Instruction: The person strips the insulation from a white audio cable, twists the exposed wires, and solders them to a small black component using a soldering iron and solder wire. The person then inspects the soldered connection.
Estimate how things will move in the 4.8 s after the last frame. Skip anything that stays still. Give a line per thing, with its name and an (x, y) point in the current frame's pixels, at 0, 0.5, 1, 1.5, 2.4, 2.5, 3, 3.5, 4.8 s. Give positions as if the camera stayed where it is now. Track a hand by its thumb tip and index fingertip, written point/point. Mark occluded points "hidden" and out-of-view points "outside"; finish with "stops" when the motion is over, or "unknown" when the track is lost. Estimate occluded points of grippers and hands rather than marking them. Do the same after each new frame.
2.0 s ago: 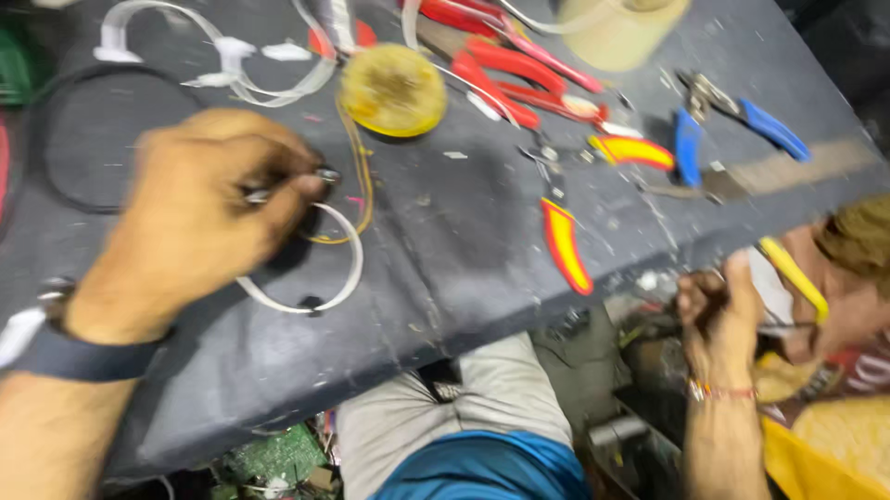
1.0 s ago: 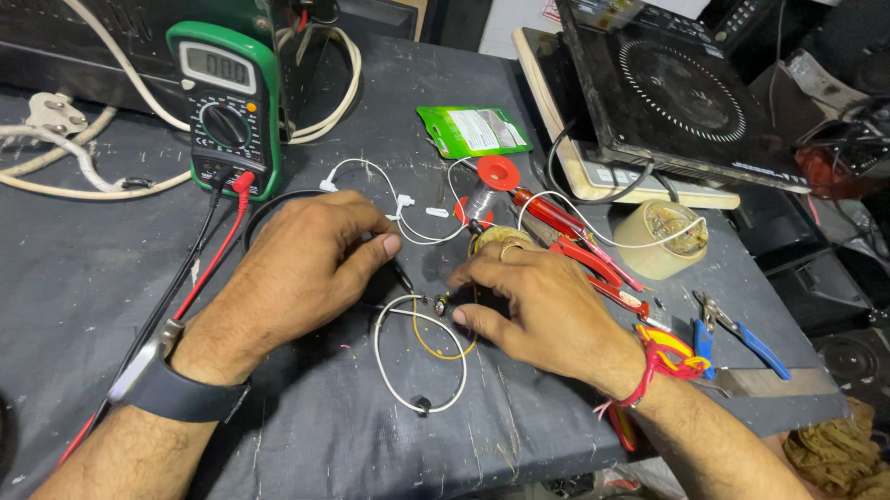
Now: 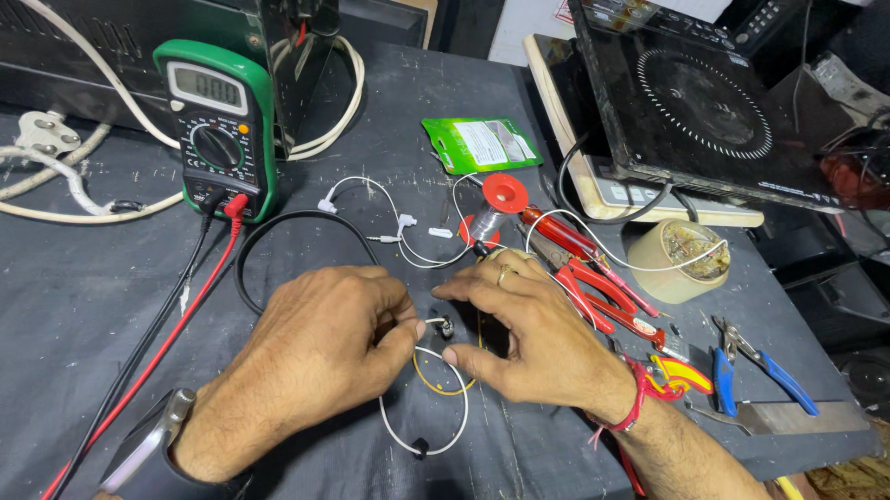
white audio cable: (392, 424) (410, 366) (413, 360) (426, 368) (436, 377) (434, 376) (426, 364) (431, 372) (426, 366)
small black earbud component: (445, 328) (450, 316) (456, 304) (459, 301) (451, 290) (451, 291) (444, 296) (445, 294) (451, 299)
left hand: (420, 332)/(401, 321) (436, 314)/(434, 282) (443, 315)/(457, 300) (445, 324)/(450, 288) (442, 323)/(444, 293) (443, 323)/(446, 292) (436, 319)/(443, 287) (435, 311)/(441, 283) (438, 315)/(449, 290)
right hand: (454, 359)/(440, 298) (465, 325)/(463, 301) (464, 330)/(470, 301) (454, 348)/(472, 315) (481, 305)/(475, 289) (475, 306)/(472, 288) (465, 317)/(470, 299) (474, 312)/(476, 293) (467, 315)/(473, 303)

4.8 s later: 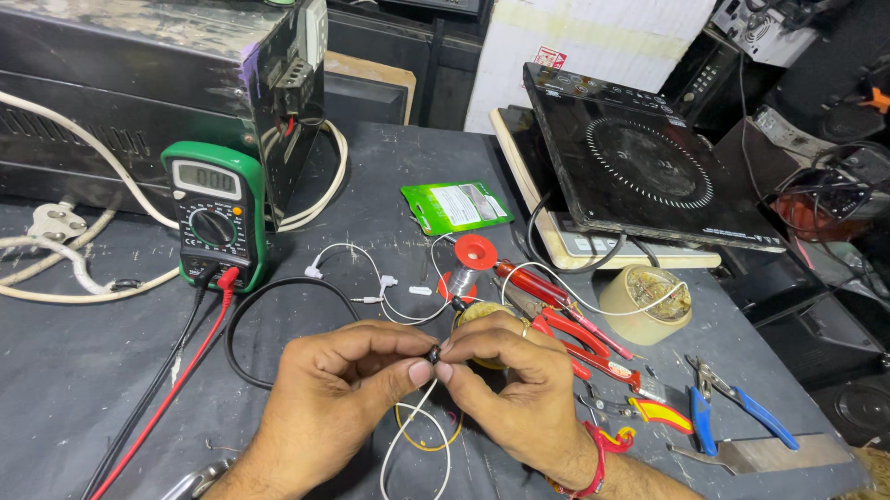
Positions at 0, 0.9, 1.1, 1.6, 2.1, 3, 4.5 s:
white audio cable: (409, 419) (408, 420) (410, 419) (403, 421) (382, 431) (446, 388) (419, 365)
small black earbud component: (434, 356) (430, 357) (432, 355) (418, 342) (390, 322) hidden hidden
left hand: (419, 371)/(428, 348) (421, 374)/(425, 349) (420, 369)/(420, 349) (409, 350)/(407, 333) (386, 326)/(382, 315) (382, 370)/(372, 314) (389, 384)/(406, 363)
right hand: (444, 369)/(447, 358) (443, 372)/(444, 354) (442, 373)/(446, 345) (421, 437)/(430, 394) outside/(421, 484) (462, 357)/(456, 364) (441, 365)/(422, 356)

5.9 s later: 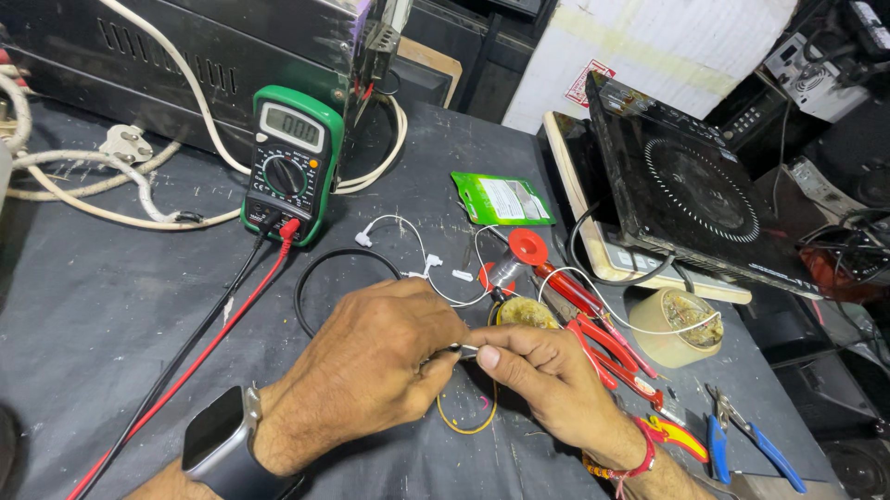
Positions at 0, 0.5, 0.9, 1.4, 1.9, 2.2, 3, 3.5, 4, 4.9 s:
white audio cable: (469, 350) (472, 354) (474, 346) (465, 350) (460, 351) (457, 350) (460, 329) (467, 347) (472, 357) (467, 350)
small black earbud component: hidden hidden hidden hidden hidden hidden hidden (439, 362) (457, 380) (446, 370)
left hand: (445, 361)/(446, 347) (439, 357)/(439, 346) (436, 347)/(440, 340) (452, 357)/(451, 347) (446, 359)/(444, 349) (446, 358)/(445, 348) (458, 369)/(472, 287) (441, 336)/(471, 332) (465, 351)/(486, 343) (466, 344)/(479, 346)
right hand: (485, 354)/(460, 344) (493, 371)/(464, 347) (496, 361)/(463, 335) (470, 353)/(464, 354) (471, 354)/(462, 347) (468, 355)/(459, 347) (480, 335)/(471, 333) (484, 345)/(466, 350) stops

